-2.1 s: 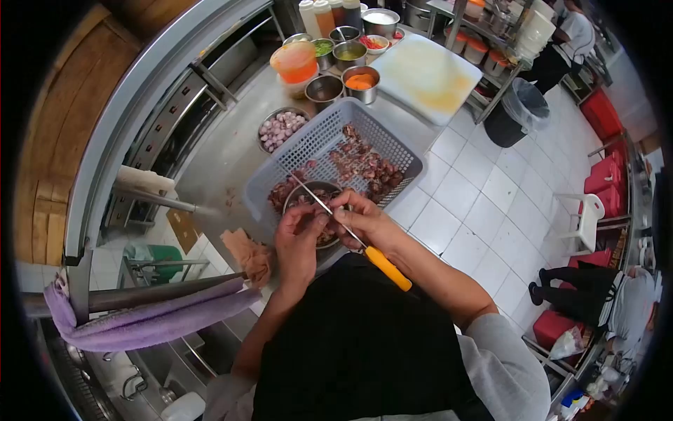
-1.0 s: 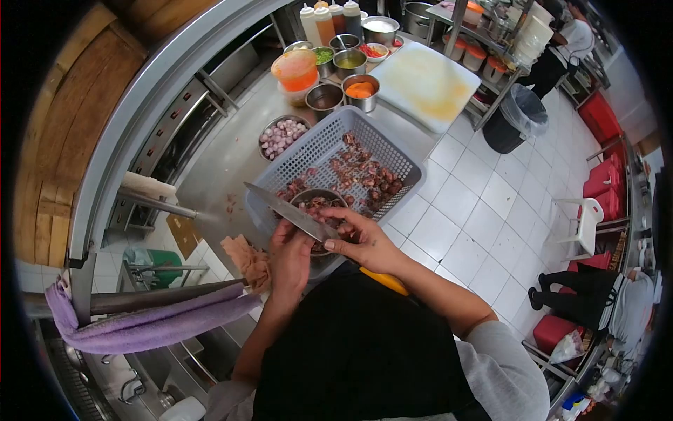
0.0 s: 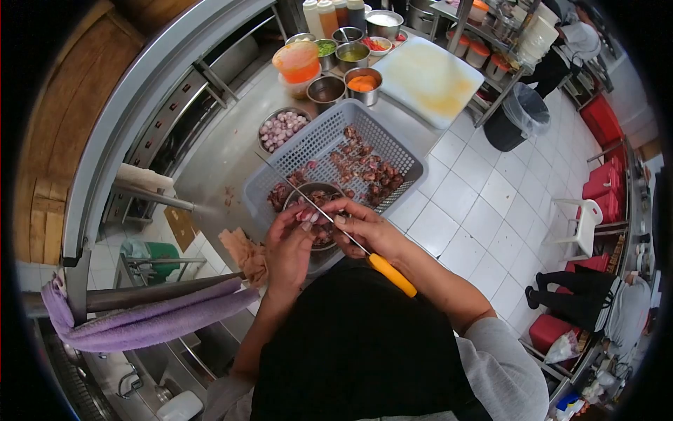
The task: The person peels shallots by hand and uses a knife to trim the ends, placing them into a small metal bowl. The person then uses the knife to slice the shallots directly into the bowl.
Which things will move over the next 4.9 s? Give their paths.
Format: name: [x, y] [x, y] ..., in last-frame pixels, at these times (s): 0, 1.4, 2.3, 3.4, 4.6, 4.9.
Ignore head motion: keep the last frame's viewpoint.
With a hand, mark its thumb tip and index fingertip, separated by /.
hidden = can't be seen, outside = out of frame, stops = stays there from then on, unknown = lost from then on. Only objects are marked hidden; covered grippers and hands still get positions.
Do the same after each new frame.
yellow-handled knife: [338, 225] [340, 221] [325, 235] [321, 243] [318, 238] [339, 242]
left hand: [305, 222]/[303, 206] [303, 221]/[306, 207] [295, 230]/[302, 212] [304, 233]/[301, 213] [297, 236]/[299, 216] [302, 231]/[304, 211]
right hand: [337, 220]/[325, 212] [342, 223]/[331, 201] [331, 249]/[321, 215] [332, 257]/[322, 218] [328, 255]/[315, 220] [338, 235]/[318, 215]

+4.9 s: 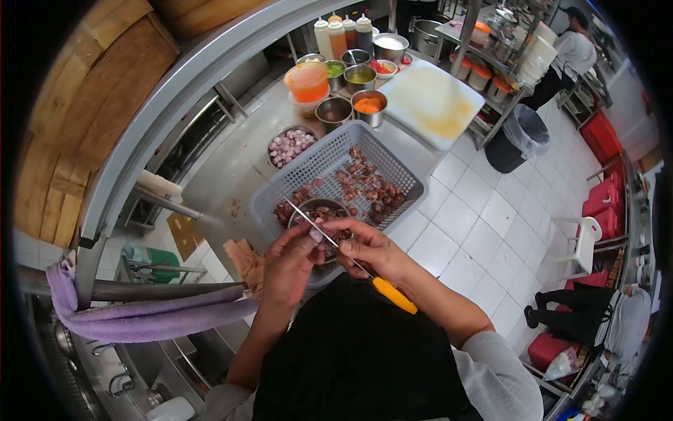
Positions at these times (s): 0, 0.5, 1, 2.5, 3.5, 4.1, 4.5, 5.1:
yellow-handled knife: [343, 252] [324, 251] [330, 247] [340, 239] [328, 248] [341, 249] [345, 246] [326, 261]
purple shallot: [317, 236] hidden hidden [301, 236] [307, 246] [309, 238] [299, 245] [296, 261]
left hand: [308, 241]/[311, 223] [301, 239]/[304, 222] [301, 238]/[307, 221] [301, 245]/[299, 222] [307, 252]/[304, 232] [305, 248]/[304, 229] [290, 233]/[304, 233] [290, 241]/[296, 250]
right hand: [342, 245]/[324, 226] [334, 263]/[320, 227] [341, 254]/[322, 228] [347, 240]/[330, 216] [337, 261]/[320, 231] [348, 249]/[328, 227] [346, 252]/[343, 222] [331, 247]/[328, 232]

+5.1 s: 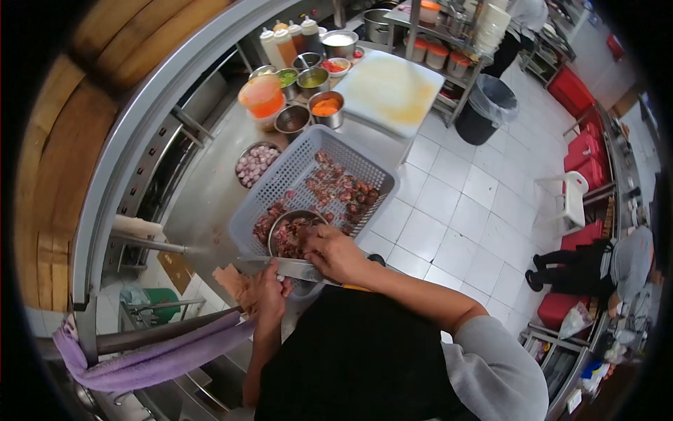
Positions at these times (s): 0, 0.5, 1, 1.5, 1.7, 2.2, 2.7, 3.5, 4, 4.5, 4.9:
yellow-handled knife: [309, 273] [331, 259] [423, 267] [443, 273] [448, 272] [453, 270] [436, 272] [313, 276] [307, 272] [302, 279] [298, 276]
small reddish shallot: hidden hidden hidden hidden hidden hidden [313, 205] [280, 268] [283, 271] [285, 273] [287, 275]
left hand: [271, 259]/[279, 267] [300, 239]/[308, 248] [243, 163]/[238, 157] [344, 195]/[346, 187] [343, 200]/[341, 191] [350, 207]/[356, 197] [328, 204]/[323, 201] [295, 261]/[294, 246] [289, 259]/[287, 241] [289, 269]/[285, 252] [299, 274]/[299, 262]
right hand: [311, 258]/[305, 244] [331, 275]/[333, 246] [415, 262]/[408, 256] [452, 255]/[425, 253] [460, 257]/[431, 255] [460, 252]/[437, 255] [435, 257]/[421, 257] [315, 288]/[311, 256] [309, 290]/[308, 251] [307, 298]/[302, 259] [299, 293]/[307, 265]

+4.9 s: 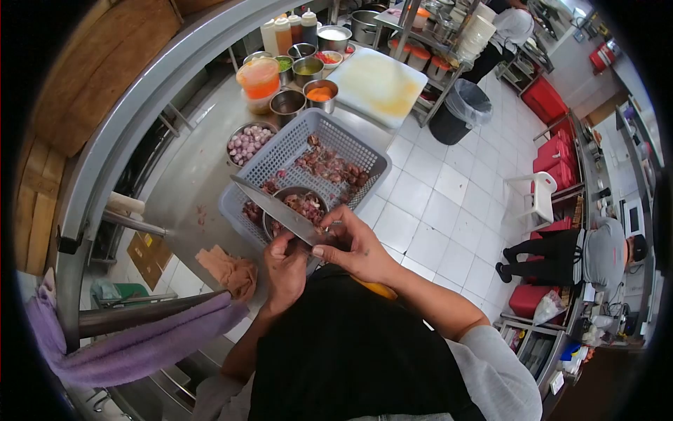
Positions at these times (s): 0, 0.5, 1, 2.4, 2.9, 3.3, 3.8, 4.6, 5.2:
small reddish shallot: [293, 243] [297, 229] [288, 224] [287, 238] [295, 223] [285, 223] [286, 226] [288, 229] hidden
left hand: [306, 241]/[306, 229] [295, 235]/[295, 220] [279, 232]/[281, 219] [293, 233]/[293, 223] [291, 228]/[289, 217] [279, 232]/[278, 221] [286, 232]/[284, 219] [283, 234]/[284, 224] [283, 231]/[287, 217]
right hand: [317, 252]/[322, 225] [318, 223]/[315, 224] [312, 221]/[312, 216] [299, 240]/[308, 224] [306, 218]/[310, 219] [309, 221]/[316, 220] [305, 246]/[297, 218] [314, 229]/[308, 216] [307, 247]/[299, 217]

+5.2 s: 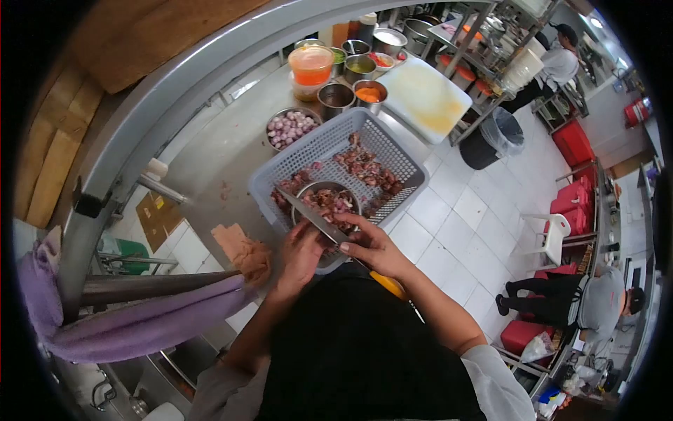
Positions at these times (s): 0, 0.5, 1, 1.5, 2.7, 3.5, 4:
yellow-handled knife: [340, 239] [340, 242] [343, 241] [343, 242] [354, 249] [357, 248] [359, 244]
left hand: [317, 225]/[322, 212] [318, 228]/[323, 220] [319, 227]/[324, 220] [324, 230]/[331, 226] [323, 232]/[329, 219] [324, 227]/[335, 214] [325, 229]/[337, 216]
right hand: [341, 247]/[337, 215] [341, 252]/[339, 223] [345, 255]/[340, 224] [346, 253]/[342, 226] [354, 249]/[341, 224] [356, 246]/[341, 221] [362, 244]/[343, 222]

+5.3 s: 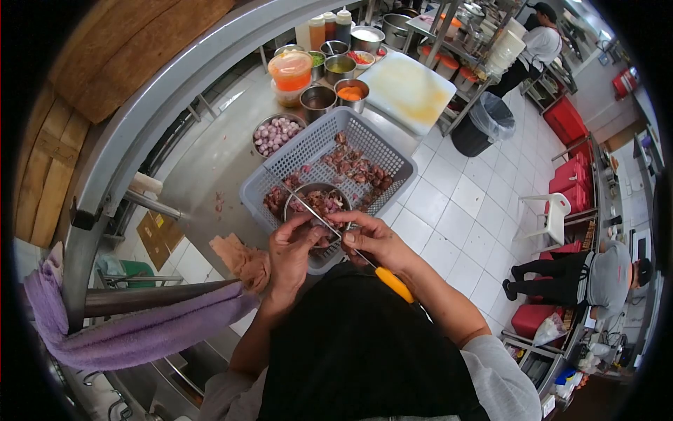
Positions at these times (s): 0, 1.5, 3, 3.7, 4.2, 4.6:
yellow-handled knife: [340, 235] [334, 238] [334, 240] [355, 239] [357, 236] [337, 242]
left hand: [318, 228]/[315, 213] [306, 226]/[302, 207] [311, 232]/[310, 216] [321, 228]/[325, 214] [318, 233]/[318, 216] [319, 231]/[320, 219]
right hand: [345, 239]/[330, 218] [336, 245]/[326, 216] [338, 254]/[330, 222] [354, 231]/[336, 219] [357, 232]/[343, 213] [341, 254]/[328, 219]

